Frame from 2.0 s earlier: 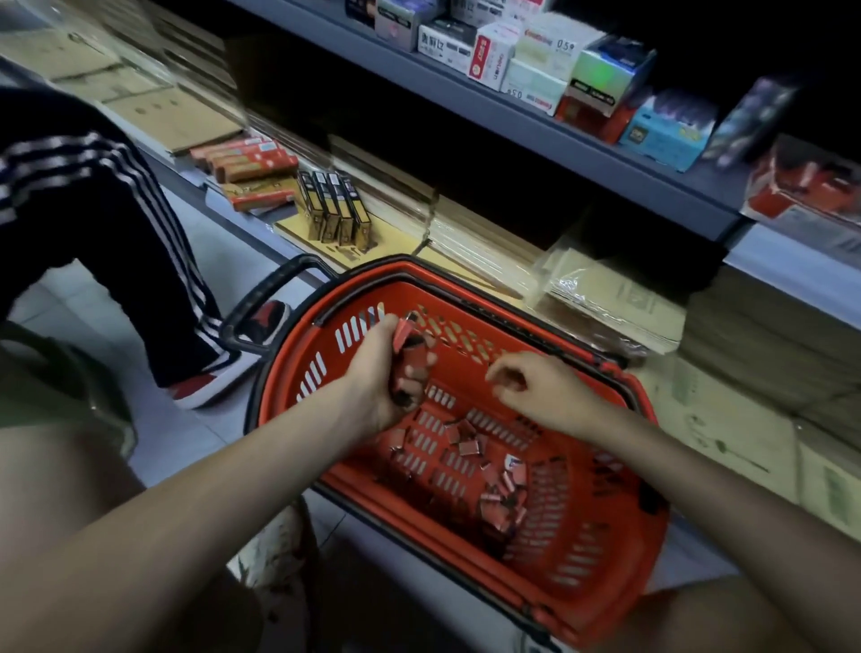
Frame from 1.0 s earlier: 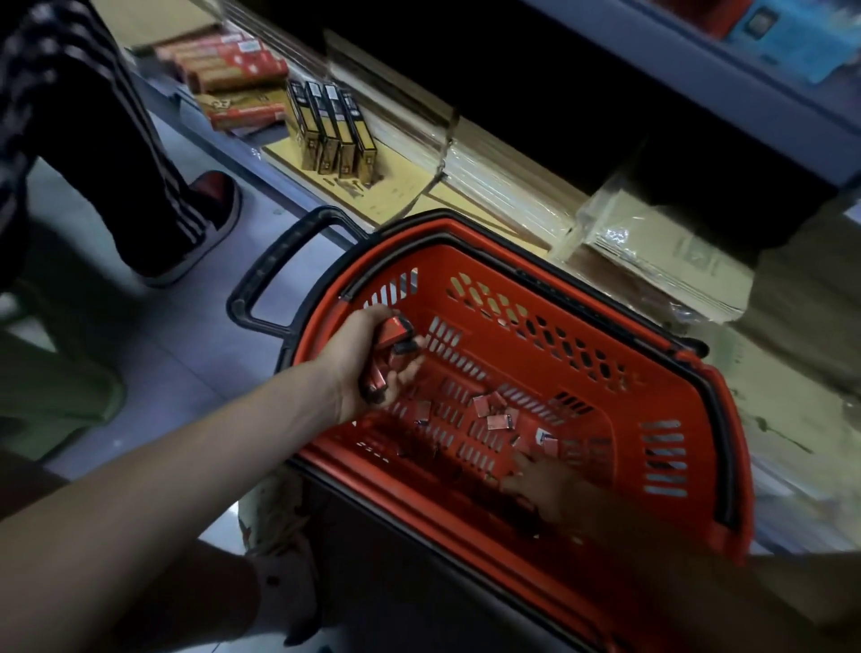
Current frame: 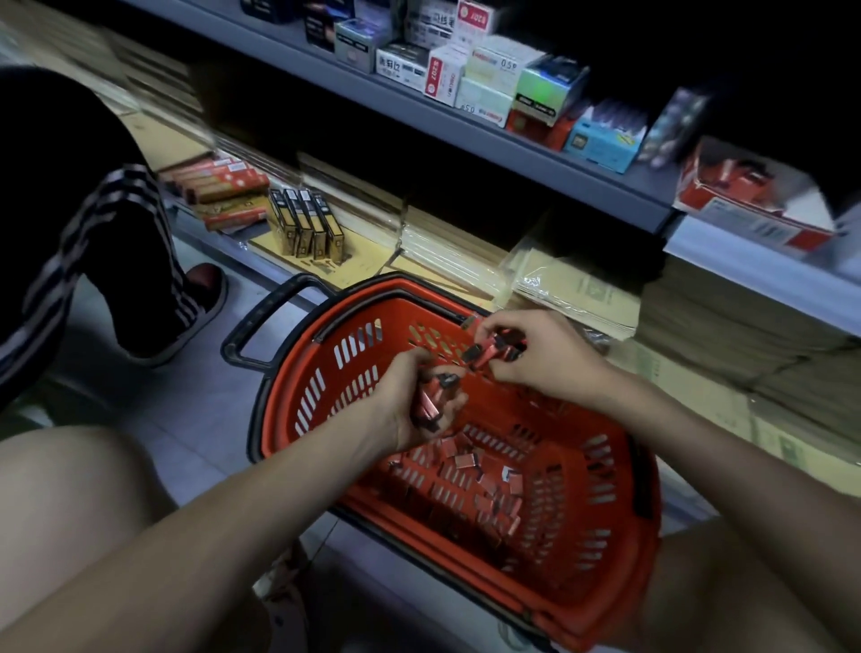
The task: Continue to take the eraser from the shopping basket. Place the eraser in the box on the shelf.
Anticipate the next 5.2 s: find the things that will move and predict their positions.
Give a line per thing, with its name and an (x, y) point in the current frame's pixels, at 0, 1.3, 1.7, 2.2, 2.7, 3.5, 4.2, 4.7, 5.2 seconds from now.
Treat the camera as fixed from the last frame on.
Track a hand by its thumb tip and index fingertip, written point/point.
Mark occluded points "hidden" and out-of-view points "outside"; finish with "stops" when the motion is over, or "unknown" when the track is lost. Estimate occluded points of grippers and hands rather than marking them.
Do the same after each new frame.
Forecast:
handful of red-sleeved erasers: (432, 399) (469, 327) (494, 312) (687, 207) (698, 217) (727, 201) (686, 217) (730, 230) (629, 233)
small bunch of red-sleeved erasers: (490, 345) (507, 293) (546, 272) (803, 186) (783, 203) hidden hidden hidden hidden
left hand: (438, 359)/(462, 376) (484, 297)/(505, 301) (499, 282)/(520, 289) (692, 170)/(734, 175) (690, 183)/(754, 188) (747, 141)/(784, 178) (678, 147)/(753, 219) (786, 113)/(784, 231) (653, 203)/(669, 224)
right hand: (494, 370)/(482, 348) (503, 311)/(496, 269) (534, 290)/(548, 264) (801, 197)/(794, 184) (833, 171)/(810, 169) (771, 194)/(787, 178) (774, 120)/(764, 128) (783, 187)/(750, 189) (750, 195)/(749, 176)

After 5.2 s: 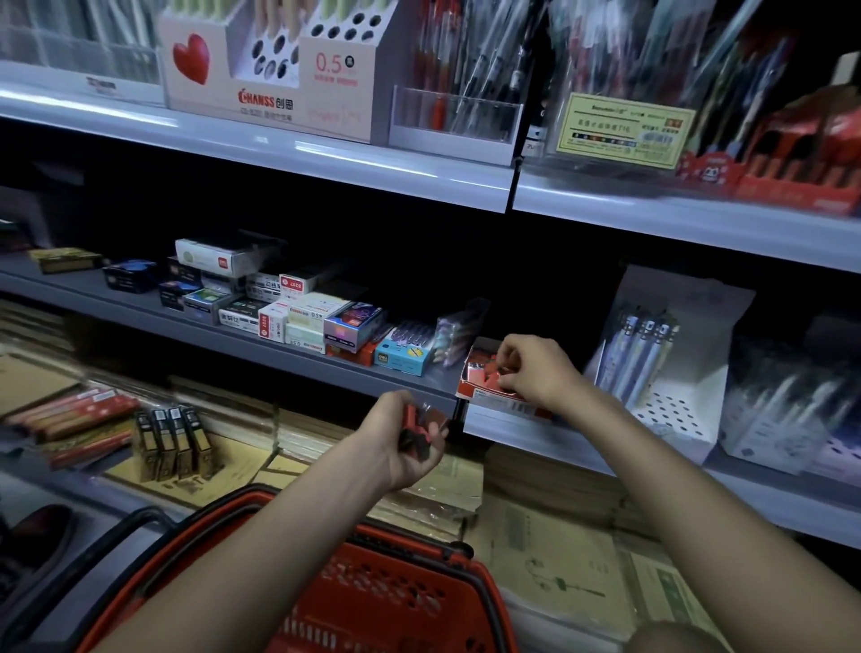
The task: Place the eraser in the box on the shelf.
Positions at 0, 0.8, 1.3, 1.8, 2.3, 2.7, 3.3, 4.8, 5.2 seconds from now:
handful of red-sleeved erasers: (416, 431) (438, 400) (424, 407) (473, 373) (448, 387) (467, 360) (462, 359) (513, 372) (509, 373)
left hand: (426, 405)/(443, 418) (458, 384)/(464, 383) (429, 391)/(429, 400) (487, 333)/(480, 360) (449, 354)/(464, 361) (480, 323)/(481, 338) (462, 323)/(478, 340) (526, 362)/(518, 362) (503, 366)/(503, 355)
right hand: (506, 381)/(496, 371) (476, 375)/(479, 366) (509, 388)/(485, 385) (484, 367)/(485, 352) (483, 359)/(479, 349) (492, 326)/(482, 332) (518, 323)/(522, 318) (559, 358)/(546, 356) (544, 376)/(538, 374)

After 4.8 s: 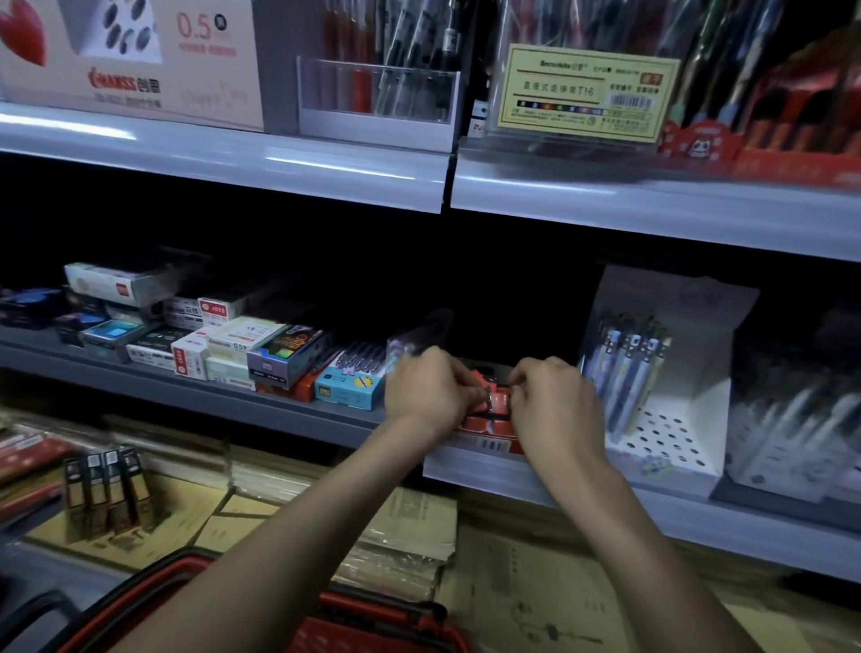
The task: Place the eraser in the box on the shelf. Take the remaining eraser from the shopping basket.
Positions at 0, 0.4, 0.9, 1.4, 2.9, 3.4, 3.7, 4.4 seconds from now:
handful of red-sleeved erasers: (482, 397) (476, 401) (463, 399) stops
left hand: (494, 389)/(484, 388) (464, 397)/(465, 383) (318, 577)/(323, 476) outside unknown
right hand: (531, 382)/(517, 380) (514, 407)/(508, 404) (394, 556)/(388, 487) outside unknown

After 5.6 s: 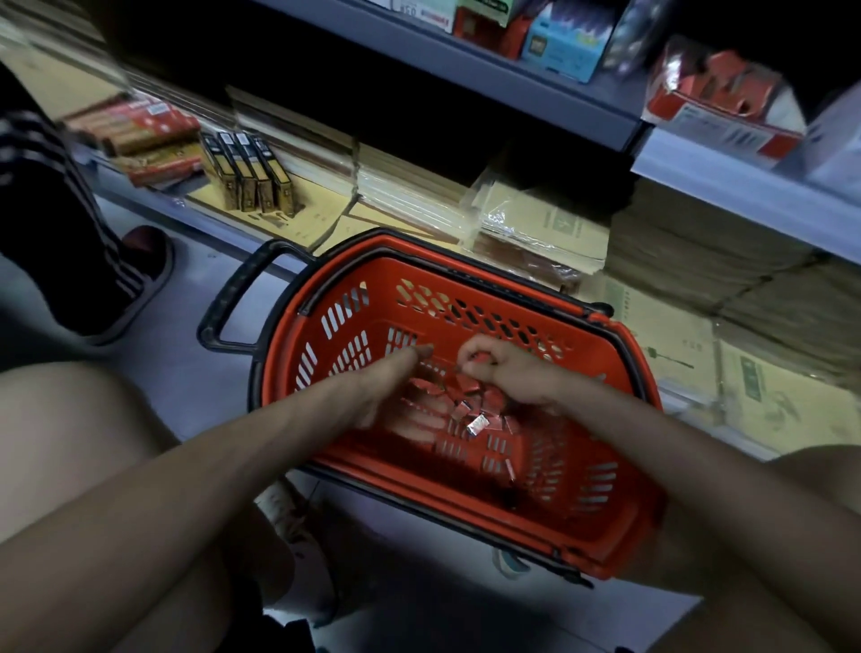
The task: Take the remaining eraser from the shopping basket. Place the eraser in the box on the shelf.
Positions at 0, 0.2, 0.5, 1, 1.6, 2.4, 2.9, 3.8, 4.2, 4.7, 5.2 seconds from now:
handful of red-sleeved erasers: (476, 369) (422, 321) (416, 316) (378, 336) (397, 347) (396, 349) (404, 249) (569, 176) (616, 147) (709, 92) (713, 97)
small bunch of red-sleeved erasers: hidden hidden (473, 414) (473, 414) (484, 406) (465, 320) (492, 165) (763, 91) outside (843, 54) hidden
left hand: (437, 349)/(449, 389) (427, 301)/(463, 332) (421, 278)/(440, 303) (401, 306)/(414, 315) (421, 320)/(437, 333) (417, 319)/(435, 316) (429, 196)/(447, 217) (603, 103)/(614, 129) (658, 76)/(666, 107) outside/(770, 62) outside/(777, 62)
right hand: (463, 367)/(458, 368) (414, 336)/(401, 328) (405, 337)/(402, 277) (476, 427)/(467, 393) (504, 445)/(472, 424) (435, 340)/(431, 328) (430, 198)/(425, 181) (620, 144)/(677, 57) (837, 60)/(849, 28) (833, 40)/(794, 33) (821, 21)/(840, 4)

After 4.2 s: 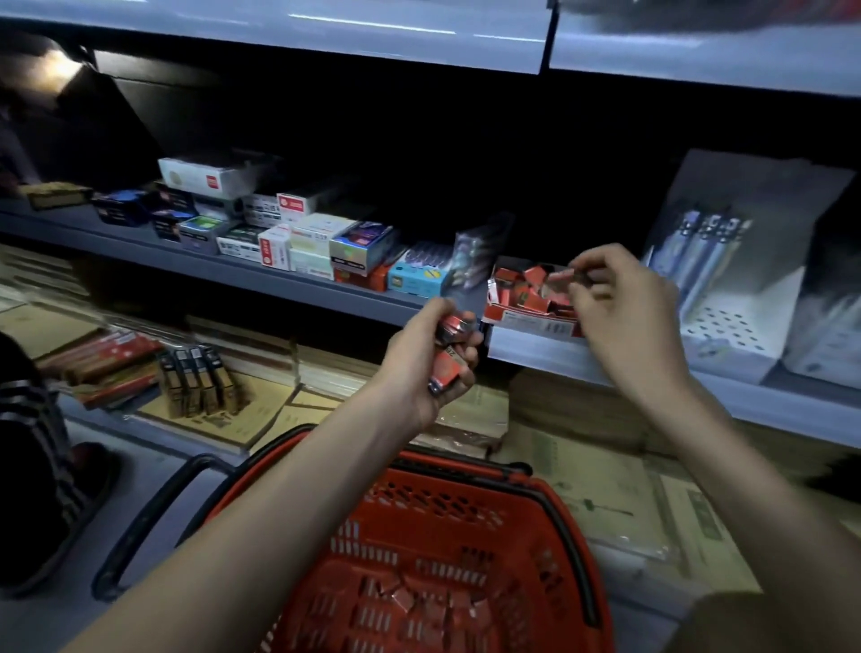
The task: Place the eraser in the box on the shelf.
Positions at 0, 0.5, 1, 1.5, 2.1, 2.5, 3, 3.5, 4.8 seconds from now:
handful of red-sleeved erasers: (448, 354) (499, 312) (506, 313) (471, 314) (502, 323) (480, 328) (516, 350) (478, 358) (498, 334)
left hand: (461, 306)/(476, 322) (535, 252)/(534, 288) (544, 232)/(546, 283) (484, 283)/(514, 299) (507, 294)/(524, 299) (492, 281)/(503, 307) (558, 326)/(552, 357) (501, 327)/(514, 345) (510, 330)/(510, 324)
right hand: (574, 284)/(572, 266) (583, 263)/(561, 259) (561, 260)/(570, 248) (584, 274)/(568, 269) (512, 317)/(521, 294) (568, 295)/(565, 297) (534, 304)/(521, 298) (599, 277)/(596, 264) (577, 296)/(579, 306)

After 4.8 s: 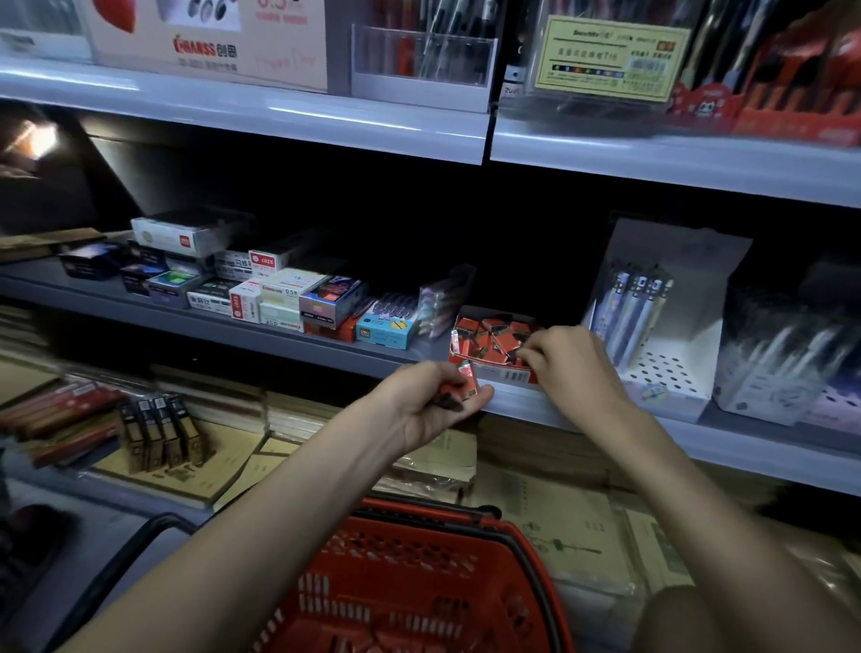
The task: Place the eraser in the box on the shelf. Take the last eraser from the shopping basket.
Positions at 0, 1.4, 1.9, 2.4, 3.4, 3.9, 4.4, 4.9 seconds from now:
handful of red-sleeved erasers: (459, 385) (486, 331) (472, 328) (520, 336) (495, 341) (495, 341) hidden hidden
left hand: (469, 381)/(469, 375) (486, 321)/(485, 301) (466, 317)/(471, 314) (521, 322)/(511, 324) (452, 477)/(441, 405) (295, 651)/(306, 564) outside outside
right hand: (530, 347)/(533, 355) (492, 344)/(498, 317) (521, 349)/(529, 337) (540, 355)/(532, 342) (479, 459)/(493, 401) outside/(423, 630) outside outside

